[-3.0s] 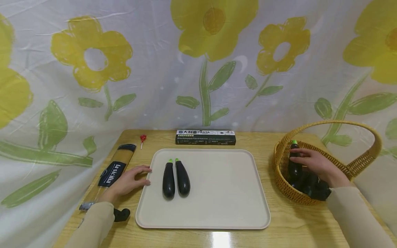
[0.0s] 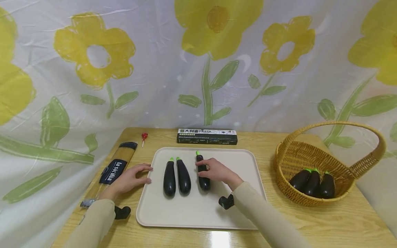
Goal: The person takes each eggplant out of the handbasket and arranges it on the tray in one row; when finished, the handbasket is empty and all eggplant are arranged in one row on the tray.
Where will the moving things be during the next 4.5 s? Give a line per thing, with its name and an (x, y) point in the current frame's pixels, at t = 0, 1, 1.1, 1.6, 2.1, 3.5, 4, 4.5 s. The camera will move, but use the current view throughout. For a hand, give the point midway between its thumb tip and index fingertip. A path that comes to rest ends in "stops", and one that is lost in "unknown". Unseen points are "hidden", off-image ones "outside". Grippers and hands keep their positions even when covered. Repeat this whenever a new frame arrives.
dark purple eggplant: (203, 173) (195, 177) stops
dark purple eggplant: (327, 185) (327, 185) (327, 185) (327, 185) (327, 185) (327, 185) (322, 183) (318, 181)
right hand: (193, 168) (189, 171) (189, 171) (188, 172) (196, 172) (309, 155) unknown

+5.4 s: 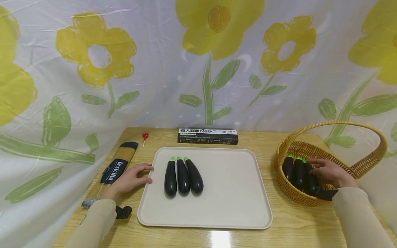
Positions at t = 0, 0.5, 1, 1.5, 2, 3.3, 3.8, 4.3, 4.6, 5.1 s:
dark purple eggplant: (312, 179) (314, 180) (313, 180) (316, 171) (311, 172) (236, 182) (219, 177) (209, 174) (207, 174) (206, 175)
right hand: (301, 166) (303, 167) (302, 168) (305, 160) (301, 162) (226, 173) (209, 170) (199, 167) (199, 167) (200, 172)

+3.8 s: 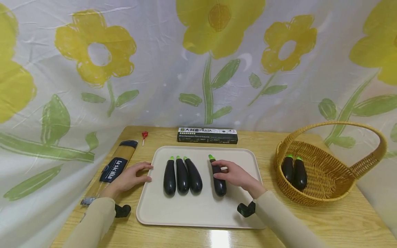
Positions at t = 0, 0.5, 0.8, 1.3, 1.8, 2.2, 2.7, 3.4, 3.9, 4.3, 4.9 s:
dark purple eggplant: (218, 176) (208, 173) (206, 173) stops
right hand: (208, 169) (199, 166) (198, 166) (199, 171) (198, 171) (211, 170) (261, 165) (295, 160) (301, 154) (298, 157) (290, 163)

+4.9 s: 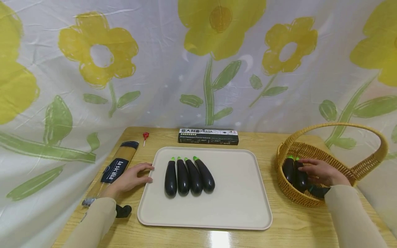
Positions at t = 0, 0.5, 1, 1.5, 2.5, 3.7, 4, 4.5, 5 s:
dark purple eggplant: (301, 175) (305, 174) (306, 174) (305, 173) (312, 170) (301, 188) (283, 186) (252, 180) (237, 176)
right hand: (290, 164) (295, 163) (294, 165) (295, 166) (300, 162) (291, 176) (273, 176) (244, 173) (228, 170)

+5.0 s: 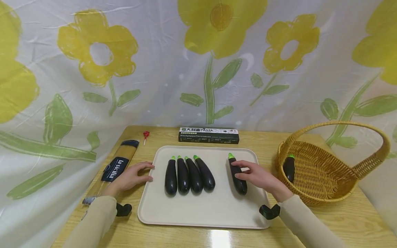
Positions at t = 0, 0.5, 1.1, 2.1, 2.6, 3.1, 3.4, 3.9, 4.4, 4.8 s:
dark purple eggplant: (238, 175) (224, 172) (219, 171) (218, 173) stops
right hand: (228, 169) (215, 167) (210, 165) (210, 168) (210, 169) (211, 168) (217, 167) (249, 167) (289, 159) (300, 148)

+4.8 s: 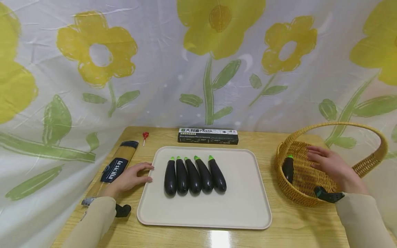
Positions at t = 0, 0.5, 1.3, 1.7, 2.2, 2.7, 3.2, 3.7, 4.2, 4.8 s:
dark purple eggplant: (288, 169) (288, 169) (288, 172) (293, 172) (294, 172) (296, 173) (307, 168) (308, 181) (282, 189) (246, 184)
right hand: (299, 149) (294, 153) (279, 160) (281, 162) (281, 163) (284, 165) (293, 161) (296, 173) (272, 182) (237, 176)

